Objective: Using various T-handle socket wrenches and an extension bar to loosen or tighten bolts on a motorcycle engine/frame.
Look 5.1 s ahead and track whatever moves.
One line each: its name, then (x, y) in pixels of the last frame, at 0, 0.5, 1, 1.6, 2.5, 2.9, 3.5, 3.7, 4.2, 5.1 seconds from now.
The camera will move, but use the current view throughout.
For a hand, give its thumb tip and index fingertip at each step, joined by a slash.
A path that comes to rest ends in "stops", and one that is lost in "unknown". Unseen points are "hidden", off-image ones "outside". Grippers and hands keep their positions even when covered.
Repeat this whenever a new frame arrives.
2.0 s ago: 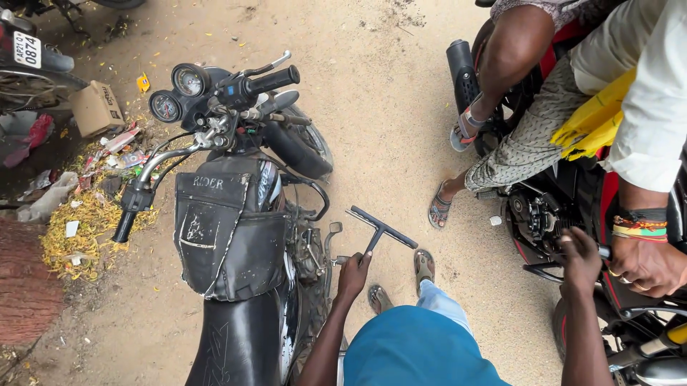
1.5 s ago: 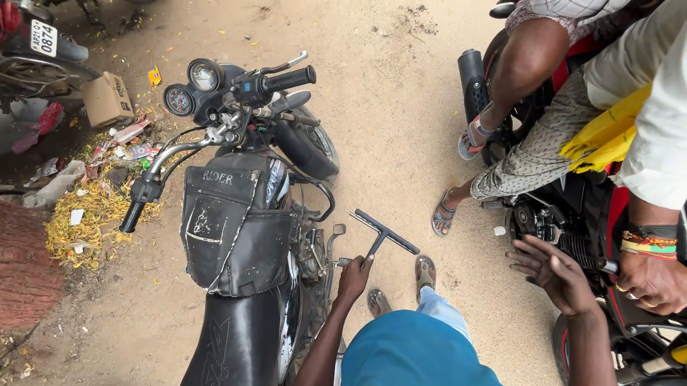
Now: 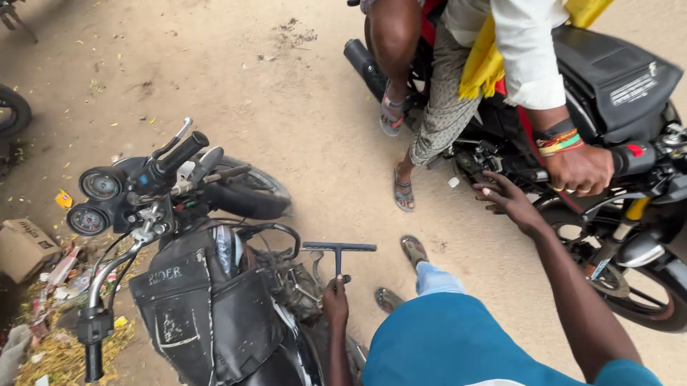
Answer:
pair of T-handle socket wrenches: (338, 274) (334, 277) (333, 277) (346, 279) (389, 259) (392, 256) (387, 258) (386, 261) (365, 266) (348, 252)
left hand: (336, 277)/(341, 285) (335, 278)/(336, 287) (334, 280)/(336, 289) (346, 276)/(345, 284) (345, 296)/(337, 296) (341, 285)/(340, 298) (328, 275)/(329, 278) (318, 269)/(321, 274) (276, 296)/(300, 288) (261, 271)/(276, 270)
right hand: (484, 186)/(488, 168) (478, 194)/(472, 177) (496, 178)/(499, 160) (372, 250)/(361, 220) (427, 216)/(430, 227) (429, 220)/(433, 226) (439, 231)/(426, 234) (440, 240)/(421, 242) (416, 238)/(408, 242) (398, 229)/(388, 231)

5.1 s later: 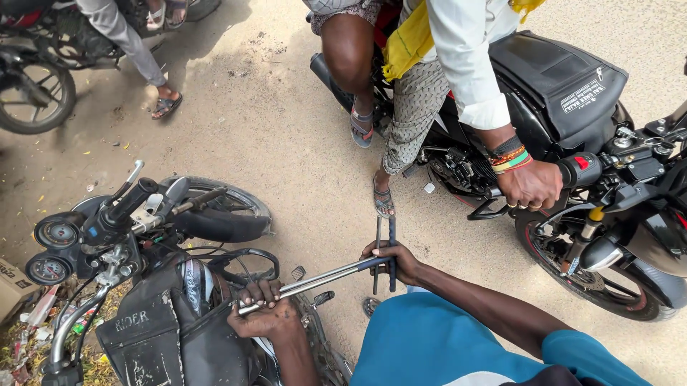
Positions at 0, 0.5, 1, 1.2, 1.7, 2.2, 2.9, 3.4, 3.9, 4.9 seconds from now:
pair of T-handle socket wrenches: (324, 279) (321, 273) (319, 273) (315, 275) (312, 278) (309, 282) (329, 287) (327, 297) stops
left hand: (234, 306)/(249, 304) (229, 305)/(243, 300) (219, 312)/(257, 297) (217, 303)/(247, 296) (226, 309)/(247, 307) (227, 321)/(248, 318) (260, 327)/(281, 323) (251, 330)/(264, 338) (237, 332)/(249, 340) (231, 328)/(248, 333)
right hand: (375, 251)/(366, 253) (366, 239)/(362, 246) (363, 238)/(363, 246) (360, 241)/(356, 247) (363, 237)/(356, 243) (356, 235)/(355, 245) (363, 247)/(372, 254) (368, 252)/(369, 263) (368, 257)/(363, 269) (370, 258)/(370, 267)

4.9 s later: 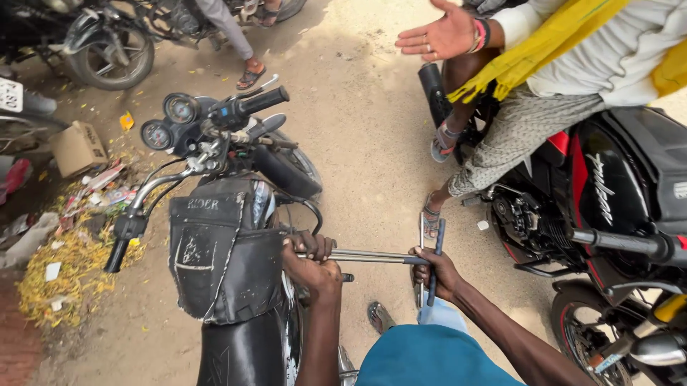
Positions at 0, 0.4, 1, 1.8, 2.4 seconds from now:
pair of T-handle socket wrenches: (367, 256) (341, 258) (333, 249) (398, 239) (395, 247)
left hand: (286, 238)/(298, 249) (346, 254)/(363, 253) (333, 246)/(347, 253) (398, 252)/(396, 252) (394, 257)/(394, 260)
right hand: (418, 249)/(413, 258) (397, 255)/(396, 264) (421, 256)/(409, 235) (423, 202)/(417, 190) (418, 208)/(412, 193)

